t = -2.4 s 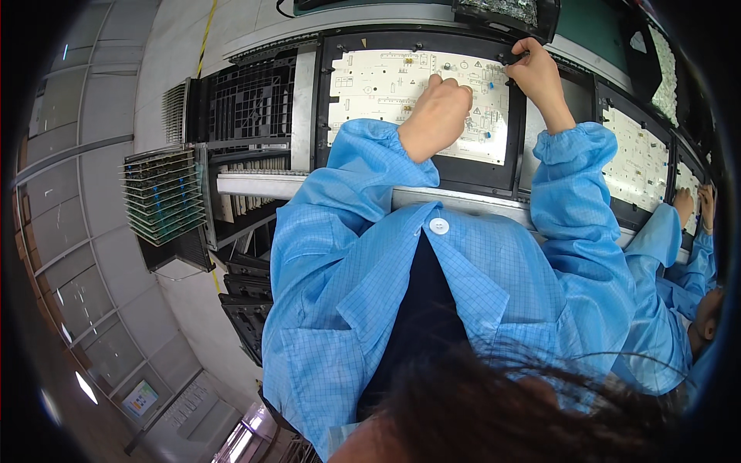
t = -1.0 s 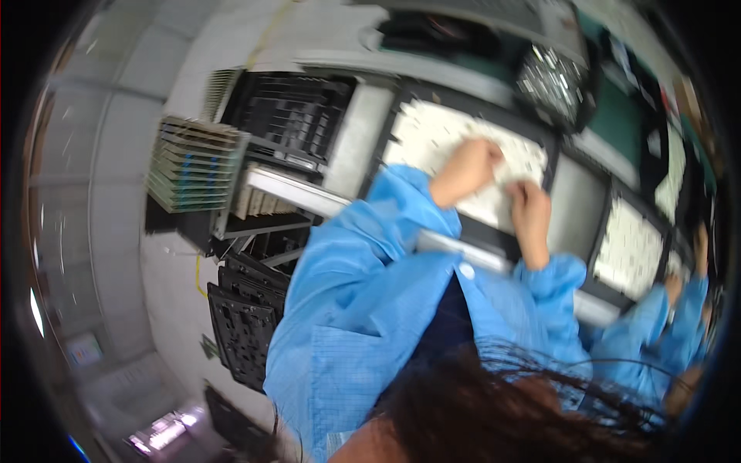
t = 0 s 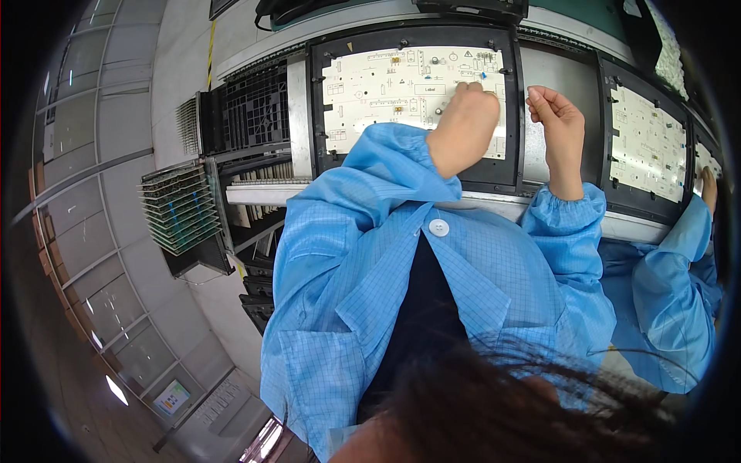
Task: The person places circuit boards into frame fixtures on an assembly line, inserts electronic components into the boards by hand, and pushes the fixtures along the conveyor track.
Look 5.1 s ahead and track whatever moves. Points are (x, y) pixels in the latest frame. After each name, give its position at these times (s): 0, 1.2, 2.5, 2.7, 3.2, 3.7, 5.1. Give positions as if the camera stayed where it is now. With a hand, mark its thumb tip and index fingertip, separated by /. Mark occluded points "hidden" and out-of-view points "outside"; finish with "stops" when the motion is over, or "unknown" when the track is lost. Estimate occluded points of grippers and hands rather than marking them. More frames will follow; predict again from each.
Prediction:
black fixture holding a white circuit board: (413, 104) (413, 104) (413, 104) (413, 104) (418, 100) (437, 110) (491, 146)
black frame fixture: (257, 318) (257, 318) (257, 318) (257, 318) hidden hidden (298, 346)
left hand: (483, 113)/(483, 109) (451, 99)/(449, 95) (476, 109)/(479, 87) (406, 94)/(406, 69) (315, 132)/(314, 117) (326, 128)/(341, 112) (329, 363)/(334, 371)
right hand: (534, 91)/(530, 86) (505, 107)/(504, 96) (514, 106)/(513, 100) (515, 105)/(515, 98) (507, 123)/(504, 105) (466, 181)/(470, 165) (311, 293)/(299, 286)

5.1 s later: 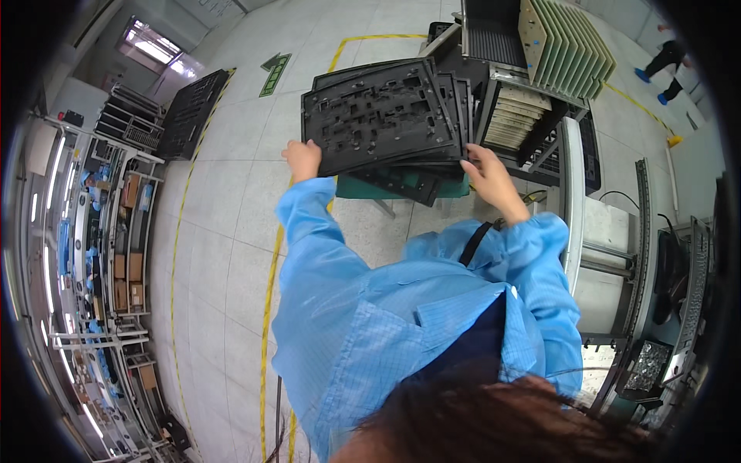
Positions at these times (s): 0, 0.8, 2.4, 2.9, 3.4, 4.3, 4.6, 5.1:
black frame fixture: (376, 118) (540, 171) (610, 264) (606, 290) stops
cream circuit board with green underside: hidden hidden hidden hidden hidden (531, 21) (622, 56) (635, 290)
left hand: (317, 141)/(300, 144) (466, 128)/(467, 116) (617, 204)/(604, 179) unknown
right hand: (466, 166)/(471, 150) (574, 267)/(574, 265) (593, 334)/(613, 346) unknown

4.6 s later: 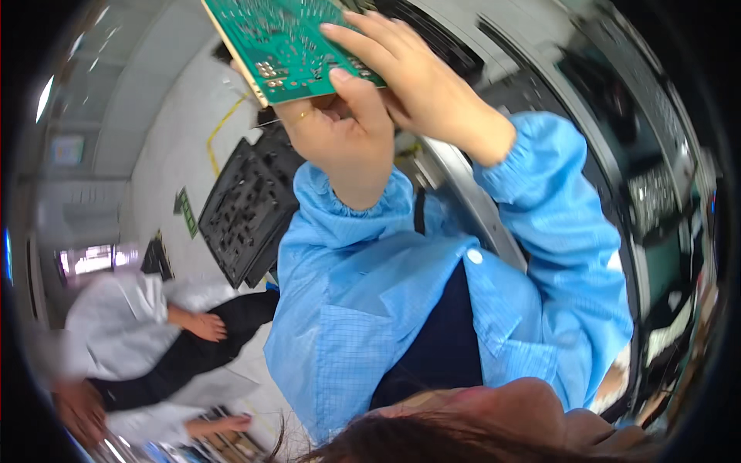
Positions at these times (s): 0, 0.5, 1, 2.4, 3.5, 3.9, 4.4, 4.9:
cream circuit board with green underside: (295, 41) (559, 149) (535, 166) (526, 172) stops
left hand: (358, 68)/(297, 32) (534, 72)/(545, 43) (518, 101)/(531, 83) (495, 189)/(504, 185) (465, 132)/(475, 130) (480, 125)/(487, 114) (491, 126)/(498, 117) (511, 105)/(521, 101)
right hand: (382, 64)/(349, 15) (612, 202)/(623, 188) (582, 213)/(609, 200) (558, 244)/(562, 240) (572, 245)/(579, 242) (578, 254)/(584, 243) (588, 231)/(589, 226) (599, 222)/(605, 215)

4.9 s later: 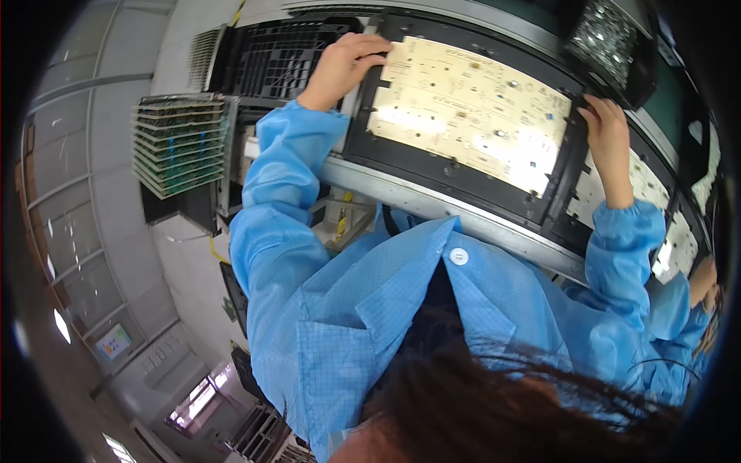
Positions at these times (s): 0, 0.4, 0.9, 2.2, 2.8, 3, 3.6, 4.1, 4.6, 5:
handful of small metal components: hidden hidden hidden hidden (537, 122) (533, 127) (530, 143) stops
left hand: (384, 59)/(390, 45) (403, 46)/(400, 39) (415, 34)/(420, 29) (425, 151)/(434, 133) (368, 122)/(355, 99) (359, 119)/(353, 105) (462, 100)/(469, 89) (523, 115)/(523, 114) (544, 86)/(543, 83) (547, 85)/(541, 86)
right hand: (586, 108)/(588, 94) (570, 94)/(576, 97) (496, 56)/(492, 45) (588, 30)/(585, 28) (537, 112)/(531, 108) (540, 120)/(535, 116) (555, 142)/(549, 139) (578, 155)/(577, 146) unknown

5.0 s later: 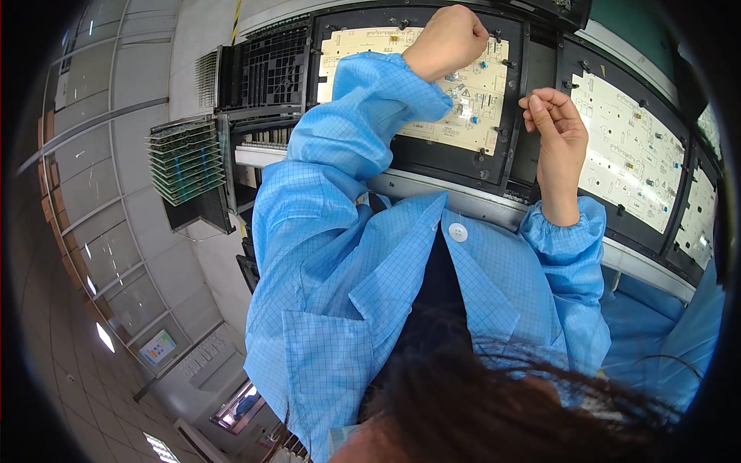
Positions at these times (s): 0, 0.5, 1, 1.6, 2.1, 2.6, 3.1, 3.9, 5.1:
left hand: (480, 35)/(477, 38) (475, 49)/(468, 47) (467, 79)/(464, 69) (454, 52)/(452, 51) (412, 50)/(419, 47) (415, 62)/(417, 59) (432, 49)/(436, 45) (494, 42)/(496, 41) (469, 83)/(470, 78)
right hand: (532, 99)/(529, 90) (530, 81)/(529, 73) (515, 40)/(517, 30) (515, 37)/(518, 34) (514, 46)/(524, 32) (517, 45)/(528, 34) (487, 88)/(488, 80) (554, 107)/(554, 105) (534, 53)/(545, 40)

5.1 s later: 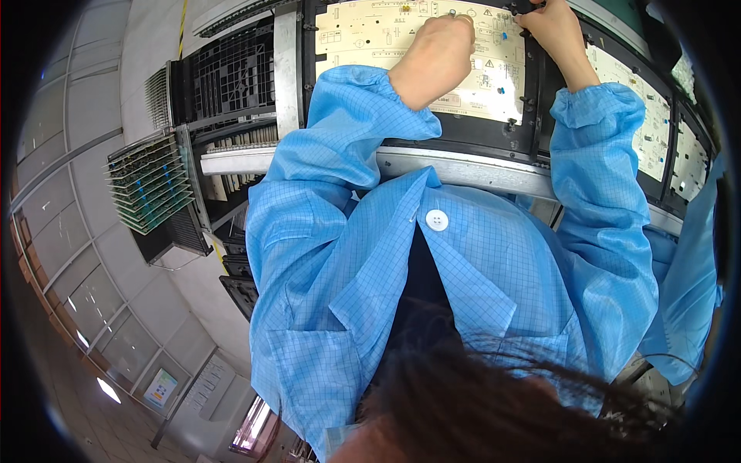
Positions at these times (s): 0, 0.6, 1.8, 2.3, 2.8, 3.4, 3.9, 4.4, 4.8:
left hand: (466, 48)/(466, 43) (458, 33)/(458, 30) (509, 70)/(508, 66) (485, 69)/(488, 59) (494, 74)/(497, 71) (442, 62)/(447, 59) (446, 66)/(449, 63) (505, 67)/(509, 64) (517, 72)/(517, 66)
right hand: (528, 17)/(537, 5) (492, 50)/(495, 40) (533, 90)/(531, 84) (529, 92)/(529, 86) (534, 89)/(533, 85) (533, 67)/(534, 61) (539, 70)/(541, 62) (533, 102)/(532, 94) (561, 95)/(559, 94)

